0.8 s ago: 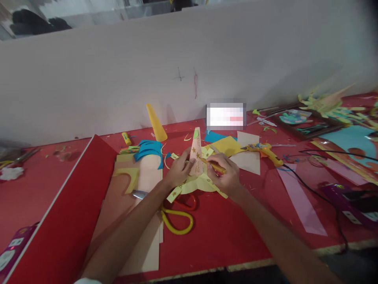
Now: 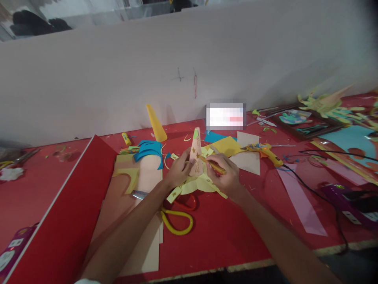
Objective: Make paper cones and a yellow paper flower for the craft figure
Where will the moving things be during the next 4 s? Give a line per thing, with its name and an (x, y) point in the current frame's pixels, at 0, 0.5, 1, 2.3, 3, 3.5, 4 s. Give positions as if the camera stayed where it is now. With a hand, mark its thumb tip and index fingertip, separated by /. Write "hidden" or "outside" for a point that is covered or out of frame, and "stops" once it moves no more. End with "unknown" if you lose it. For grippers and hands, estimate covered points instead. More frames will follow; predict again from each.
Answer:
decorated peach cone with yellow flower base: (197, 166) (197, 167) (197, 167) (188, 153) (182, 146) stops
yellow pen: (213, 165) (210, 165) (213, 164) (217, 156) (211, 158) stops
left hand: (195, 160)/(195, 148) (194, 160)/(195, 147) (195, 160)/(195, 147) (185, 152)/(178, 138) (182, 149)/(172, 136) (179, 149)/(170, 136) (179, 140)/(172, 129)
right hand: (208, 164)/(205, 162) (207, 164)/(203, 161) (208, 163)/(205, 161) (211, 155)/(210, 152) (206, 157)/(205, 154) (208, 157)/(204, 155) (207, 158)/(203, 157)

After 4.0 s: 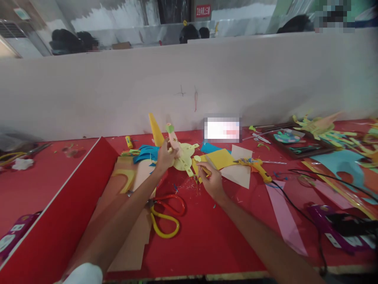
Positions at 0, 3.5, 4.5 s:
decorated peach cone with yellow flower base: (180, 152) (177, 140) (177, 140)
scissors with red and yellow handles: (158, 211) (179, 182) hidden
large peach paper sheet: (133, 223) (130, 216) (184, 173)
curved yellow paper scrap: (128, 174) (126, 185) hidden
left hand: (177, 148)/(172, 137) (140, 163)/(137, 166) (168, 135)/(165, 113)
right hand: (200, 167)/(196, 166) (188, 184)/(194, 190) (209, 156)/(212, 167)

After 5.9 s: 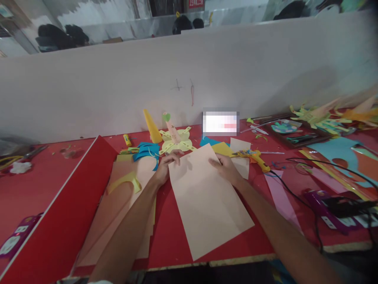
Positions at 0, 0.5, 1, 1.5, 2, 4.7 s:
large peach paper sheet: (206, 199) (201, 206) (208, 203) (208, 205) (207, 208) (220, 216)
left hand: (180, 162)/(177, 166) (191, 156)/(192, 155) (198, 151)/(189, 155) (198, 150)/(193, 152) (206, 156)/(205, 151) (211, 153)/(208, 149)
right hand: (208, 159)/(207, 162) (205, 160)/(202, 162) (204, 162)/(201, 154) (211, 166)/(201, 159) (211, 156)/(210, 162) (208, 158)/(202, 159)

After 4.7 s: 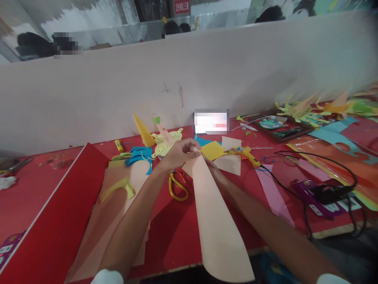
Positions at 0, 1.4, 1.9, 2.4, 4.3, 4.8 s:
large peach paper sheet: (214, 215) (191, 163) (193, 161) (192, 166) (199, 153) (195, 157)
left hand: (201, 153)/(199, 150) (164, 124)/(164, 131) (161, 125)/(162, 132) (165, 130)/(163, 136) (158, 130)/(162, 134) (165, 126)/(167, 127)
right hand: (199, 158)/(194, 159) (206, 153)/(193, 157) (203, 168)/(193, 166) unknown

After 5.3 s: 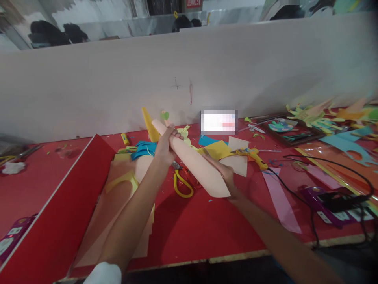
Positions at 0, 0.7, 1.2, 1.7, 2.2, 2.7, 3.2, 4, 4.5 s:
left hand: (176, 123)/(171, 128) (173, 122)/(172, 125) (182, 125)/(177, 129) (179, 124)/(175, 127) (182, 125)/(177, 131) (172, 120)/(168, 124) (175, 121)/(173, 121) (187, 127)/(180, 129) (192, 130)/(185, 131)

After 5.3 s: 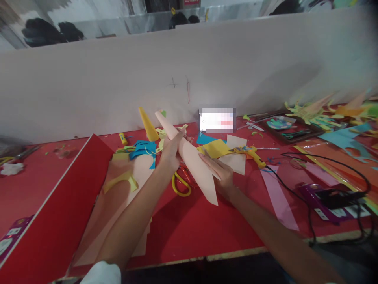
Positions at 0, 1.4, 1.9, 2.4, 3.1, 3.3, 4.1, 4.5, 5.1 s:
large peach paper sheet: (192, 161) (190, 161) (188, 162) (188, 162) (186, 163) (188, 160) (197, 154) stops
left hand: (187, 128)/(181, 132) (182, 123)/(175, 128) (178, 122)/(171, 127) (175, 120)/(169, 126) (166, 116)/(160, 125) (176, 120)/(170, 126) (190, 129)/(186, 131) (183, 133)/(177, 139) (185, 123)/(186, 130)
right hand: (207, 172)/(200, 155) (207, 171)/(202, 154) (206, 173)/(201, 156) (207, 172)/(201, 156) (205, 172)/(199, 159) (206, 171)/(202, 158) (210, 164)/(207, 149) stops

